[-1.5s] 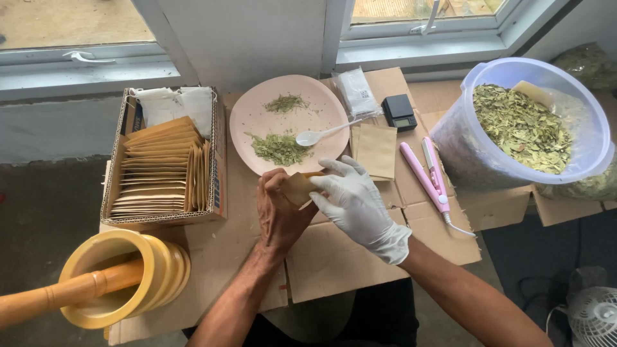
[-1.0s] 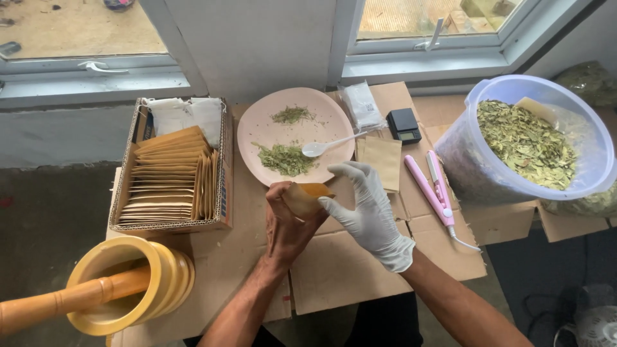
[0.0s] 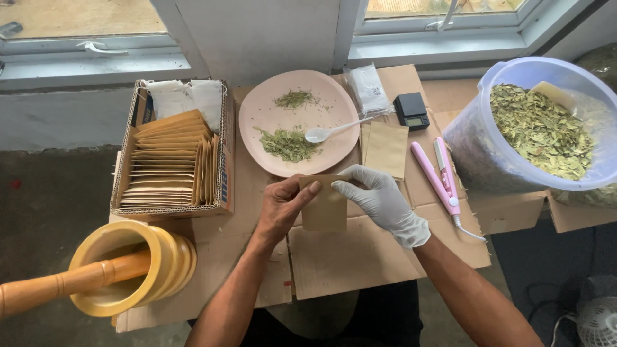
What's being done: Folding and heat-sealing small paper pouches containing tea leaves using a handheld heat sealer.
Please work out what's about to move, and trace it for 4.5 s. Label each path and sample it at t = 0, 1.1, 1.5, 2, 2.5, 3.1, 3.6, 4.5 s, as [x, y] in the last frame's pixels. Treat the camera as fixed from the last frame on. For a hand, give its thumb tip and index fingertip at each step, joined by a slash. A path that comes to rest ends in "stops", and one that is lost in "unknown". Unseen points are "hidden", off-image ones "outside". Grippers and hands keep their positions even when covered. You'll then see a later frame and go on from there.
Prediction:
brown paper pouch: [324, 203] [332, 222] [332, 226] [333, 229] [333, 227] [331, 220] [340, 191] [332, 180]
left hand: [321, 185]/[324, 187] [322, 192]/[324, 185] [323, 197]/[325, 192] [325, 198]/[325, 193] [323, 197]/[321, 192] [321, 188]/[325, 183] [323, 194]/[327, 188] [312, 185]/[316, 177]
right hand: [328, 188]/[329, 182] [335, 194]/[332, 193] [336, 201]/[331, 193] [331, 208]/[327, 191] [339, 201]/[336, 200] [341, 194]/[337, 193] [363, 175]/[364, 161] [443, 186]/[458, 163]

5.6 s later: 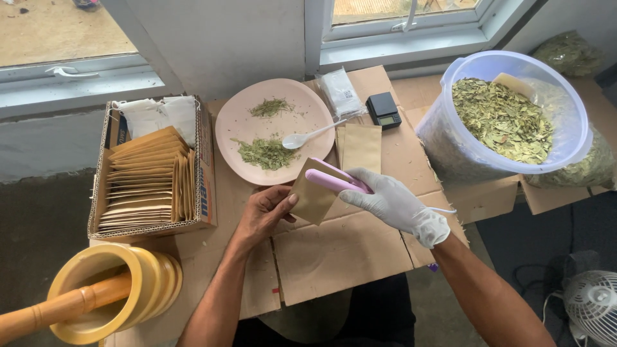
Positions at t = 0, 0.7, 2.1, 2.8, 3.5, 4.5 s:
right hand: [337, 196]/[340, 175] [336, 192]/[339, 179] [336, 191]/[338, 181] [336, 191]/[336, 184] stops

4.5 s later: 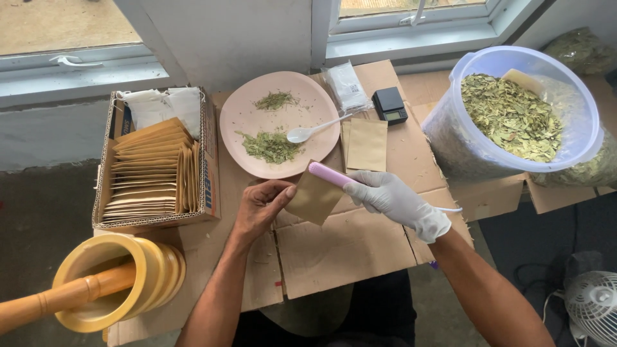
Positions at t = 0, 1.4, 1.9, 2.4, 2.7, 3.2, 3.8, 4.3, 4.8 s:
right hand: [346, 184]/[340, 182] [339, 186]/[341, 166] stops

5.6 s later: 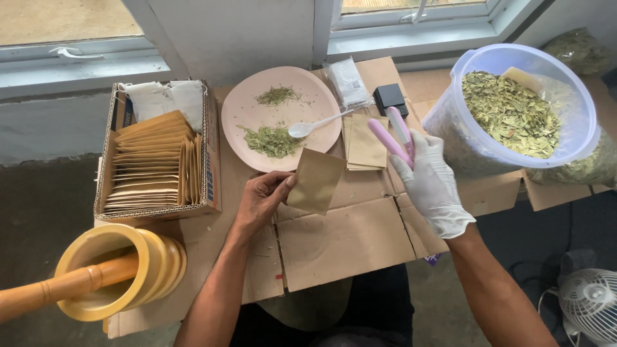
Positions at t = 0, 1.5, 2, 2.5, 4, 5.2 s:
brown paper pouch: [315, 181] [154, 153] [174, 153] [176, 155] hidden hidden
pink handheld heat sealer: [400, 147] [420, 167] stops
left hand: [292, 179]/[296, 177] [130, 155]/[138, 165] [152, 156]/[155, 157] [159, 155]/[160, 158] [206, 154]/[172, 126] [195, 161]/[188, 157]
right hand: [391, 160]/[410, 131] [365, 153]/[359, 142] [230, 183]/[199, 175] [215, 183]/[197, 183] [377, 163]/[377, 137] [373, 157]/[389, 126]

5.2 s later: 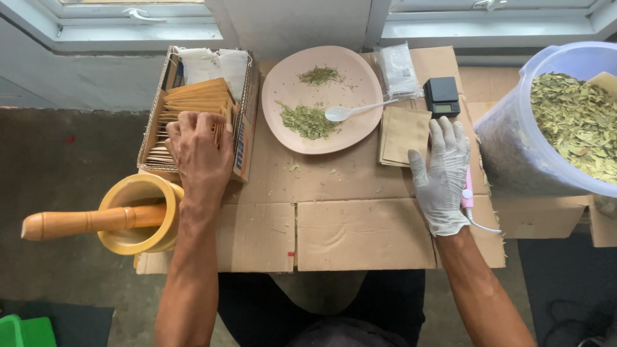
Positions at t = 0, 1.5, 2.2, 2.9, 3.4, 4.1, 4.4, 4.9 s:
left hand: [229, 129]/[223, 124] [228, 130]/[222, 136] [235, 97]/[239, 78] [240, 104]/[237, 86] [225, 84]/[214, 59] [300, 156]/[310, 148] [281, 154]/[290, 141] [257, 178]/[234, 142]
right hand: [408, 152]/[433, 121] [411, 154]/[434, 124] [400, 156]/[419, 125] [232, 184]/[241, 141] [307, 163]/[319, 128] [408, 159]/[423, 130] [405, 161]/[421, 130] [404, 162]/[421, 130]

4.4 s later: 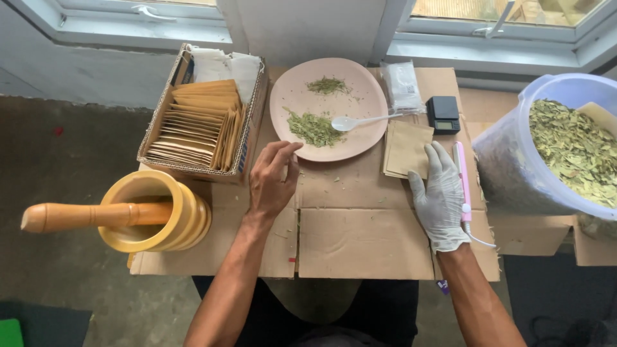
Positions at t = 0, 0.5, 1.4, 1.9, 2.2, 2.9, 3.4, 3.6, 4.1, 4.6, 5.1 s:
left hand: [291, 158]/[302, 145] [270, 179]/[251, 142] [214, 64]/[215, 68] [221, 85]/[218, 81] [228, 103]/[217, 102] [235, 90]/[230, 86] [246, 94]/[231, 92] [239, 91]/[220, 88] [238, 100]/[225, 96] [243, 96]/[233, 89] [231, 74]/[221, 71]

